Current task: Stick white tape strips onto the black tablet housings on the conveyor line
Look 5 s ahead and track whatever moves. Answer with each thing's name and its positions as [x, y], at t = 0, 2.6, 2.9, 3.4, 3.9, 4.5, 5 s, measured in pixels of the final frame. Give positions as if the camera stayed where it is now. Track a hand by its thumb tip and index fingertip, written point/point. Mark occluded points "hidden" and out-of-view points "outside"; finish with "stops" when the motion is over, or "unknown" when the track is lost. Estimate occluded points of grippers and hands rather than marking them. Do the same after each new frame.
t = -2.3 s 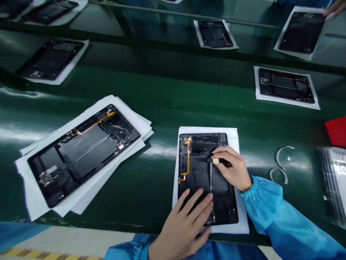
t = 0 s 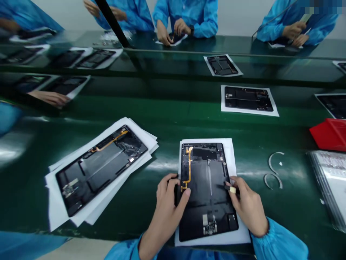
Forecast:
black tweezers with cream tape wrap: [233, 190] [250, 168] [244, 164] [244, 166] [244, 165] [240, 163] [245, 165]
black tablet housing on white foam sheet: [207, 190] [151, 93] stops
left hand: [186, 190]/[183, 187] [213, 238]/[217, 239] [220, 162]/[222, 153] [220, 160]/[222, 162] [214, 163]/[216, 166] [213, 163]/[216, 163] [213, 162]/[216, 163]
right hand: [232, 188]/[229, 182] [240, 167]/[238, 166] [237, 160]/[230, 166] [230, 164]/[228, 164] [230, 162]/[229, 163] [226, 162]/[225, 163] [230, 162]/[230, 164]

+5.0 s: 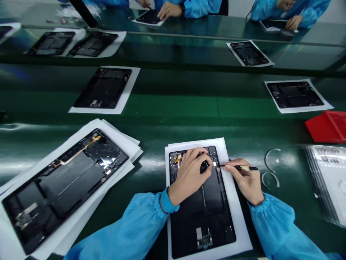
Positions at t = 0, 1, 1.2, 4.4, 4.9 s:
black tweezers with cream tape wrap: [242, 168] [256, 165] [258, 165] [277, 183] [256, 180]
curled white tape backing strip: hidden hidden hidden [245, 160] [279, 156]
left hand: [207, 165]/[210, 167] [215, 188]/[217, 169] [215, 188]/[217, 169] unknown
right hand: [226, 165]/[226, 166] [245, 158]/[234, 161] [248, 157]/[236, 160] [266, 181]/[257, 169] unknown

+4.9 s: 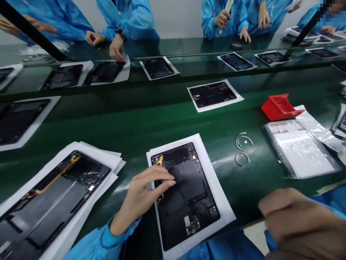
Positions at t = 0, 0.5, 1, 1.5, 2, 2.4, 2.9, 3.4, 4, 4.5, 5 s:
black tweezers with cream tape wrap: [226, 159] [207, 161] [187, 163] [188, 160] [184, 162] [183, 163] [182, 164] [182, 164] [201, 186] [182, 165] [181, 165]
left hand: [175, 178]/[175, 180] [183, 170]/[181, 170] [177, 194]/[178, 187] [205, 240]/[200, 215] [204, 237]/[199, 212] [205, 238]/[200, 213] [207, 236]/[200, 212] [208, 238]/[200, 210] [205, 236]/[199, 211] stops

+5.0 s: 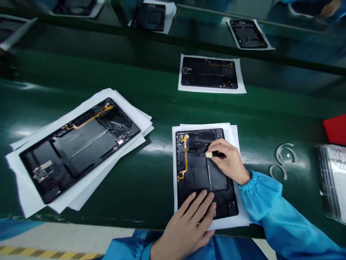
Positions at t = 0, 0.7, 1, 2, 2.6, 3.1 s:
black tweezers with cream tape wrap: [210, 155] [208, 152] [207, 151] [246, 153] [238, 177] [249, 181]
black tablet housing on white foam sheet: [205, 174] [205, 174] [205, 174] [208, 177] [213, 179] [211, 65]
left hand: [215, 230]/[215, 206] [216, 230]/[215, 205] [216, 230]/[215, 206] [180, 160]/[179, 155] [191, 165]/[192, 155] [204, 168]/[208, 148]
right hand: [210, 154]/[206, 154] [207, 153]/[206, 152] [207, 153]/[206, 152] [238, 155]/[237, 158] [243, 183]/[236, 174] [244, 180]/[240, 180]

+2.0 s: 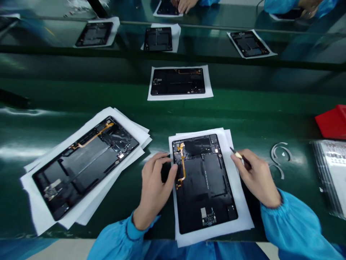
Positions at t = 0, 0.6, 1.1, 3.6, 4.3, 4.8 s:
black tweezers with cream tape wrap: [239, 156] [234, 180] [245, 183] [290, 203] [253, 191] [256, 188]
black tablet housing on white foam sheet: [203, 182] [206, 185] [197, 79] stops
black tablet housing on white foam sheet: [178, 81] [178, 81] [178, 81] hidden [204, 186] [204, 186]
left hand: [177, 168]/[177, 163] [188, 172]/[188, 162] [201, 174]/[203, 154] unknown
right hand: [231, 158]/[232, 161] [240, 186]/[233, 177] [240, 182]/[237, 183] [291, 190]/[260, 182] [235, 177]/[237, 181] [237, 175]/[240, 178]

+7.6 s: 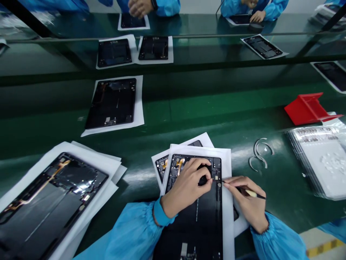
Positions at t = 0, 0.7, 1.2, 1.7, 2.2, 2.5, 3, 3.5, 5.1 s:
black tweezers with cream tape wrap: [247, 191] [246, 192] [246, 192] [245, 191] [243, 189] [244, 194] [249, 185] [214, 171] outside
black tablet housing on white foam sheet: [195, 207] [195, 207] [195, 207] [195, 207] [195, 207] [195, 207] [192, 210] [191, 220] [191, 228]
left hand: [208, 179]/[209, 182] [208, 178]/[210, 182] [208, 179]/[209, 183] [207, 180]/[208, 182] [209, 179]/[210, 181] [209, 179]/[209, 182] [168, 182]/[163, 185] [162, 211]/[158, 226] unknown
right hand: [225, 184]/[229, 188] [224, 185]/[228, 190] [224, 185]/[228, 189] [224, 185]/[227, 189] [222, 185]/[226, 188] [224, 187]/[226, 190] [231, 182]/[233, 186] [207, 171]/[198, 168] outside/[214, 258]

